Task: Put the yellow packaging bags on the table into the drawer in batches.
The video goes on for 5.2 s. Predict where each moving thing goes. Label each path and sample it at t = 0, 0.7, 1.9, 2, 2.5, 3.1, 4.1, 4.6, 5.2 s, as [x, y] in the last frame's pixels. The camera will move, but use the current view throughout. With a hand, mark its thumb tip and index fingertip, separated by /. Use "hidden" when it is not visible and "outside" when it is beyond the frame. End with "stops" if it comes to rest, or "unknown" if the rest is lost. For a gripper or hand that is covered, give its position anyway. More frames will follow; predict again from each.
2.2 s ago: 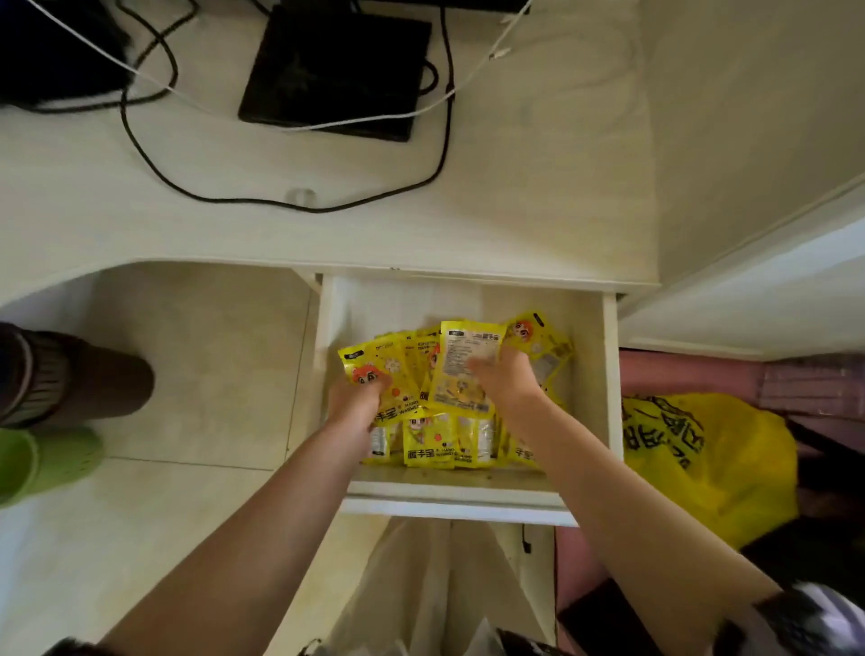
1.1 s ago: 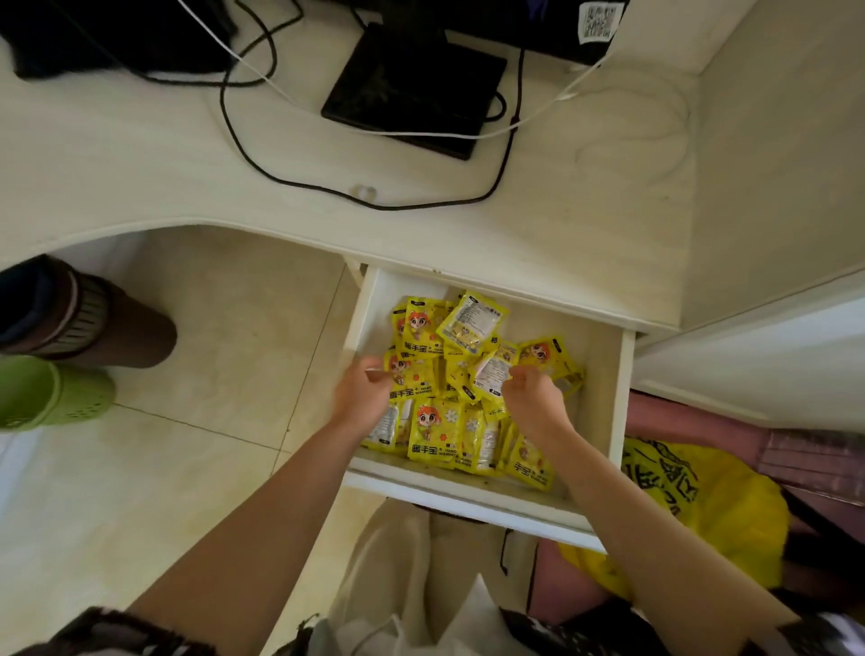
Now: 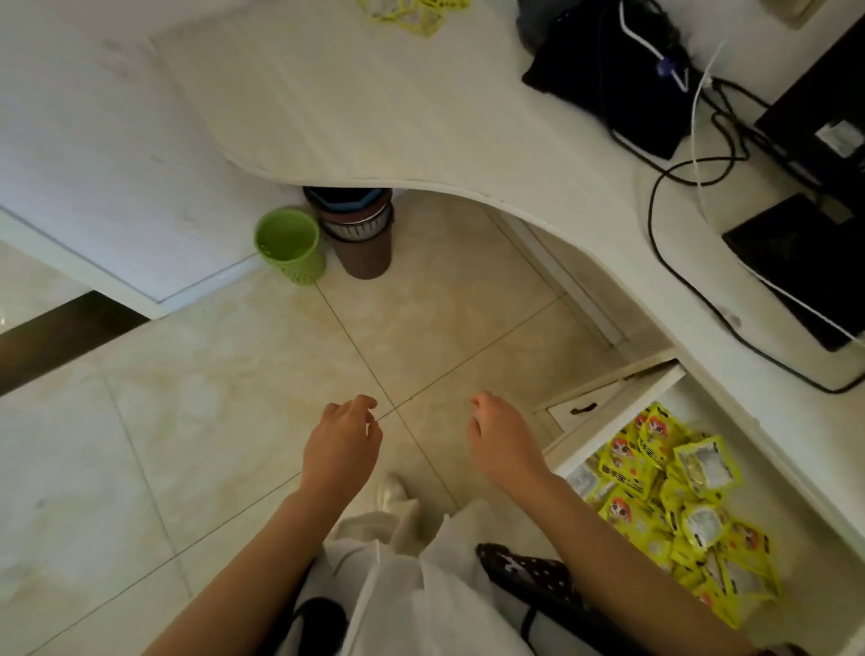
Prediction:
bunch of yellow packaging bags: hidden outside outside outside outside [406, 0] [428, 19] [424, 5] outside
left hand: [374, 412]/[375, 396] [334, 236]/[336, 229] [331, 17]/[335, 20] [336, 9]/[340, 13] outside [374, 4]/outside outside outside outside
right hand: [473, 410]/[471, 392] [417, 225]/[419, 217] [408, 10]/[414, 13] [411, 0]/[415, 4] outside outside [434, 11]/[442, 10] outside outside

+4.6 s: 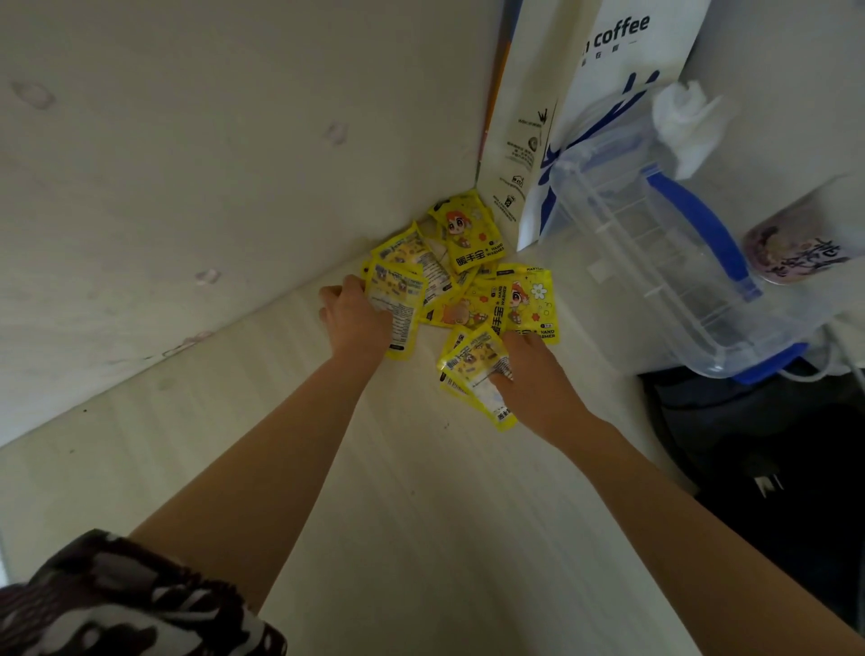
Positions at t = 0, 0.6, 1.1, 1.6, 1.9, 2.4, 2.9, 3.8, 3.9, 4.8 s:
bunch of yellow packaging bags: [395, 307] [400, 317] [394, 289] [393, 300] [409, 347] [407, 501] outside outside outside outside
bunch of yellow packaging bags: [481, 372] [476, 248] [461, 238] [482, 251] [490, 316] [519, 532] outside outside outside outside
left hand: [379, 312]/[364, 291] [390, 319]/[378, 304] [392, 289]/[374, 276] [388, 295]/[364, 286] [407, 345]/[387, 329] [404, 511]/[388, 490] outside outside outside outside
right hand: [494, 368]/[498, 341] [487, 242]/[483, 237] [476, 238]/[482, 234] [493, 246]/[493, 244] [492, 312]/[490, 299] [522, 537]/[521, 512] outside outside outside unknown

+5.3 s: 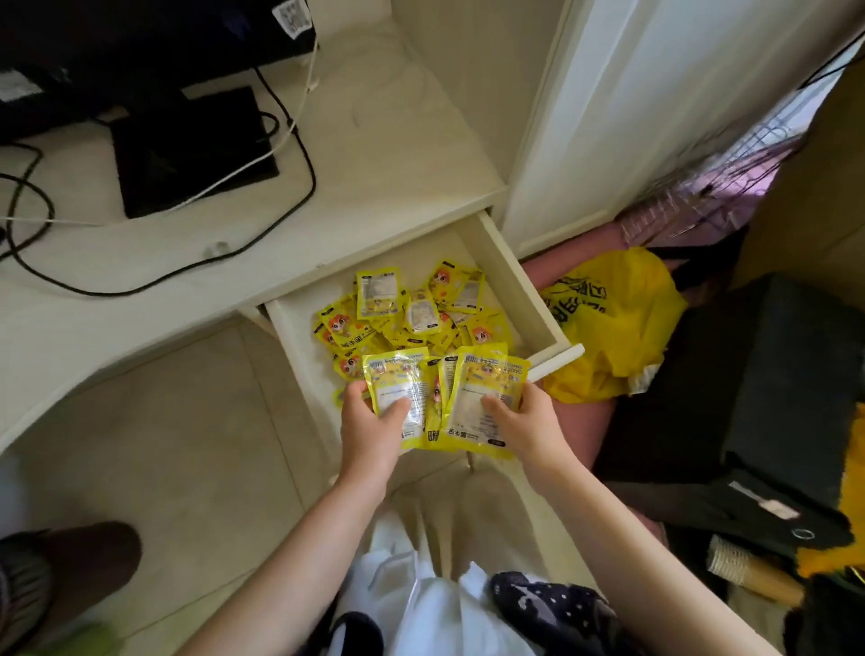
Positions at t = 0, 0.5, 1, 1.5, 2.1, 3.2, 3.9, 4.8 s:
bunch of yellow packaging bags: [399, 396] [420, 340] [392, 284] [386, 283] [386, 283] [386, 283] hidden hidden
bunch of yellow packaging bags: [481, 400] [486, 318] [446, 267] [448, 265] [448, 265] [448, 265] hidden hidden
left hand: [407, 396]/[377, 381] [429, 330]/[396, 333] [392, 271]/[366, 275] [380, 299]/[363, 291] [405, 363]/[395, 350] outside outside outside
right hand: [483, 395]/[487, 383] [490, 312]/[485, 303] [445, 260]/[444, 261] [465, 273]/[467, 272] [477, 317]/[464, 303] [200, 646]/[191, 627] outside outside

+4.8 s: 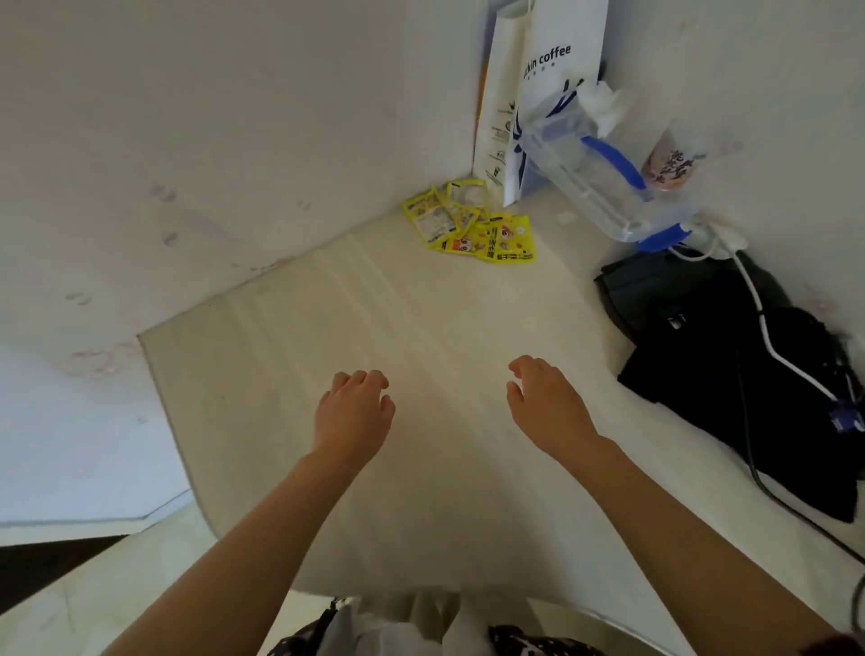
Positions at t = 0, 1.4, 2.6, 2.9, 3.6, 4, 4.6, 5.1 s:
bunch of yellow packaging bags: [431, 218] [445, 218] [446, 233] [435, 237] [423, 214] [434, 202] [426, 257] [426, 346]
bunch of yellow packaging bags: [503, 238] [495, 243] [465, 268] [466, 273] [485, 230] [474, 207] [489, 244] [494, 340]
left hand: [384, 390]/[383, 378] [424, 231]/[440, 214] [445, 230]/[448, 214] [436, 236]/[433, 219] [422, 211]/[413, 206] [437, 194]/[434, 188] [424, 246]/[421, 244] [425, 340]/[422, 334]
right hand: [512, 378]/[511, 363] [504, 243]/[504, 218] [474, 252]/[480, 253] [479, 265]/[481, 261] [491, 217]/[489, 224] [477, 199]/[475, 205] [497, 233]/[496, 234] [509, 324]/[504, 321]

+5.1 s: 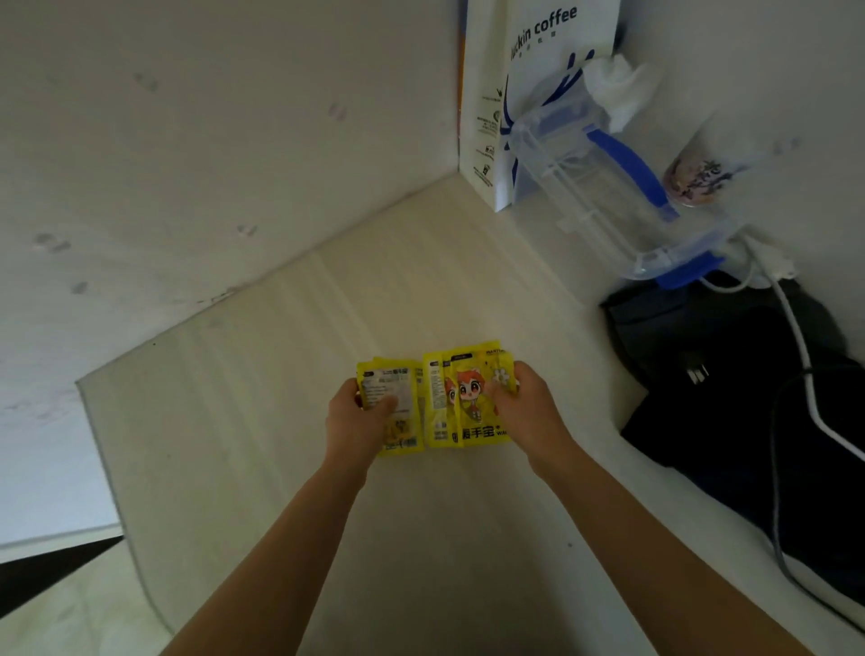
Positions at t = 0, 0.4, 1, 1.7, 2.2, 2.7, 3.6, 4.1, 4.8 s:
bunch of yellow packaging bags: [391, 404] [383, 481] outside outside outside outside outside outside outside
bunch of yellow packaging bags: [472, 396] [472, 498] outside outside outside outside outside outside outside
left hand: [390, 397]/[387, 390] [383, 476]/[380, 467] outside outside outside outside outside outside outside
right hand: [488, 381]/[484, 375] [490, 485]/[488, 479] outside outside outside outside outside outside outside

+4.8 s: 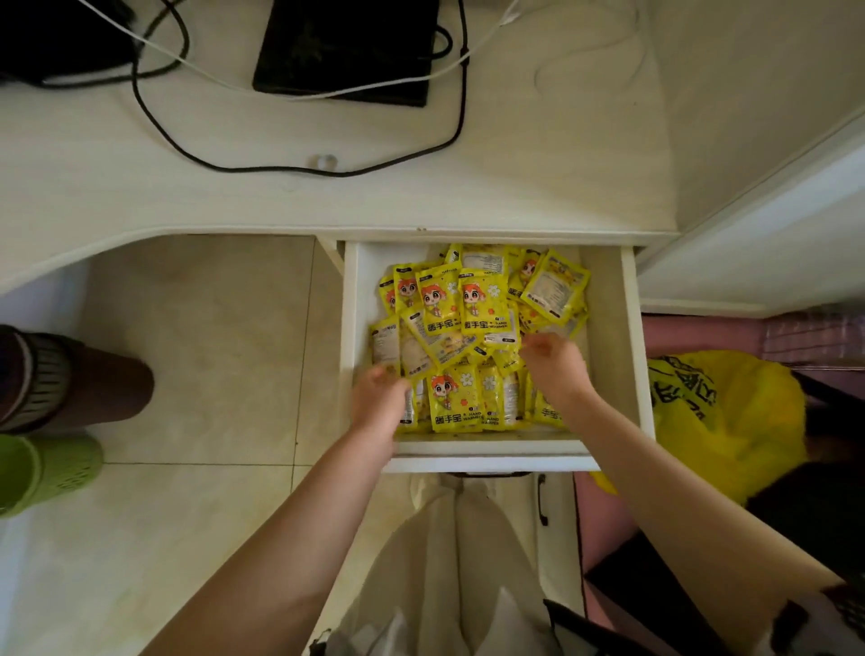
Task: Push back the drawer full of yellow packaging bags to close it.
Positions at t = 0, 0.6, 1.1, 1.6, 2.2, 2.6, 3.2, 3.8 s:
white drawer with black handle: [489, 349] [489, 349] [489, 349] [489, 349] [489, 349] [489, 349] [483, 260] [490, 256]
left hand: [404, 385]/[401, 368] [431, 474]/[441, 481] [434, 456]/[435, 458] [433, 453]/[438, 461] [432, 378]/[435, 384] [431, 320]/[431, 329] [430, 264]/[431, 259] [426, 264]/[419, 258]
right hand: [529, 352]/[518, 338] [609, 468]/[592, 472] [625, 468]/[616, 457] [626, 463]/[615, 457] [616, 388]/[604, 389] [608, 327]/[601, 330] [605, 269]/[595, 268] [604, 273]/[594, 278]

